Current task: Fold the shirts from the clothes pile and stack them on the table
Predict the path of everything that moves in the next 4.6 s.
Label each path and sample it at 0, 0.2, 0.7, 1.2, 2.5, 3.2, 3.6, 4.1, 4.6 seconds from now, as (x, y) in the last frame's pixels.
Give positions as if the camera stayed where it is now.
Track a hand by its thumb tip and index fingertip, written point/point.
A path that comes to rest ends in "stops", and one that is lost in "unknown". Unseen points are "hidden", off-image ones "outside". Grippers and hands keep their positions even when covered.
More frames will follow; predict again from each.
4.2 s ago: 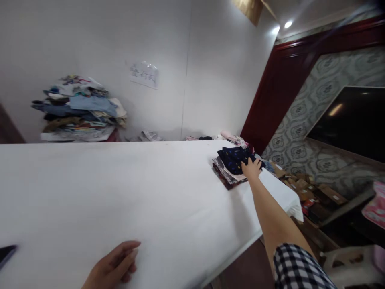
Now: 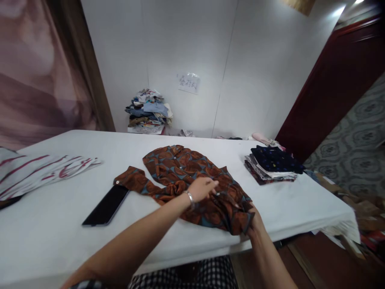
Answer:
brown and teal patterned shirt: hidden (197, 186) (197, 184) (197, 168) (205, 173) (199, 179) (198, 177) (193, 177) (192, 177)
left hand: (217, 183)/(215, 191) (201, 166)/(201, 167) (211, 161)/(208, 158) (184, 135)/(181, 133) unknown

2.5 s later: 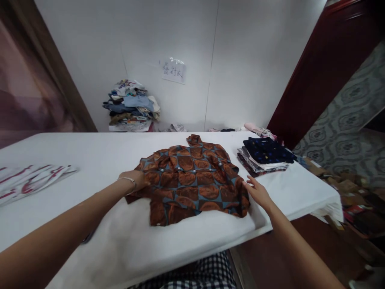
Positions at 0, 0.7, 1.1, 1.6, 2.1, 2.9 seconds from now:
brown and teal patterned shirt: (189, 181) (191, 181) (187, 180) (181, 179) stops
right hand: (242, 184)/(244, 178) (238, 184)/(239, 177) (241, 193)/(245, 182) (234, 180)/(235, 172) (234, 163)/(233, 163) (242, 176)/(239, 171)

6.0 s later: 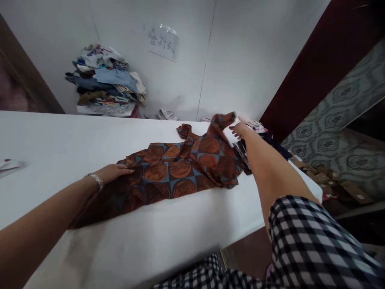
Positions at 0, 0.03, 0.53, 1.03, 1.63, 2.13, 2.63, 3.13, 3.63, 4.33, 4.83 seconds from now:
brown and teal patterned shirt: (168, 170) (166, 170) (169, 170) (176, 176) (178, 176) (184, 177) (177, 178) (170, 180) (170, 182) (167, 176) (163, 177)
right hand: (234, 118)/(231, 129) (232, 121)/(230, 130) (226, 175)/(227, 178) (248, 183)/(247, 185) (250, 187)/(247, 185) (251, 185)/(250, 180) (249, 183)/(246, 176) (230, 178)/(226, 175) (218, 170)/(218, 171) (220, 155)/(218, 156) (216, 142)/(216, 146)

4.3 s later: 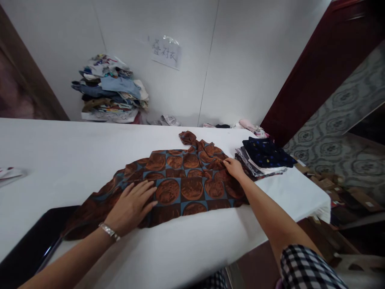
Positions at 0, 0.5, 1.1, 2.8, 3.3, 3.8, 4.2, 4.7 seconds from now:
brown and teal patterned shirt: (171, 185) (167, 185) (167, 186) (177, 183) (175, 183) (178, 187) (179, 200) (177, 204)
left hand: (153, 199)/(154, 188) (152, 204)/(152, 189) (152, 204)/(153, 189) (122, 187)/(119, 185) (128, 228)/(137, 212) unknown
right hand: (224, 162)/(223, 163) (220, 148)/(220, 151) (223, 125)/(222, 129) (245, 197)/(237, 193) (249, 206)/(243, 195) (262, 201)/(251, 199) (265, 211)/(248, 198) (218, 153)/(215, 154)

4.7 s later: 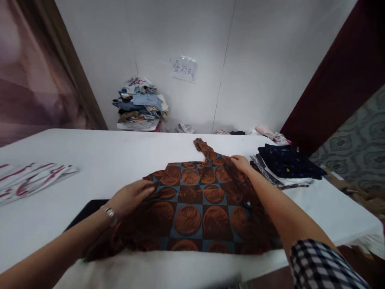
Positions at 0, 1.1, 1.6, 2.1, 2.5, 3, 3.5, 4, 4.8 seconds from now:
brown and teal patterned shirt: (189, 207) (189, 203) (190, 200) (190, 198) (191, 198) (189, 202) (189, 204) (190, 205) (193, 208)
left hand: (152, 189)/(155, 185) (163, 163)/(161, 158) (164, 164)/(162, 159) (164, 163)/(162, 156) (166, 162)/(171, 155) (150, 177)/(153, 178) (147, 177)/(151, 178) (142, 190)/(145, 192) (139, 193)/(143, 195)
right hand: (231, 159)/(229, 160) (218, 150)/(219, 150) (223, 138)/(224, 138) (238, 137)/(241, 136) (242, 137)/(250, 129) (266, 183)/(265, 174) (268, 190)/(272, 179) (273, 198)/(273, 187) (299, 218)/(305, 195)

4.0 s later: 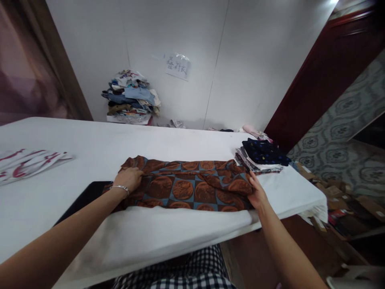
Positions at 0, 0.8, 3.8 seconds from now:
left hand: (141, 174)/(142, 177) (138, 176)/(141, 179) (140, 157)/(139, 156)
right hand: (250, 178)/(251, 171) (265, 187)/(271, 173) (234, 167)/(233, 167)

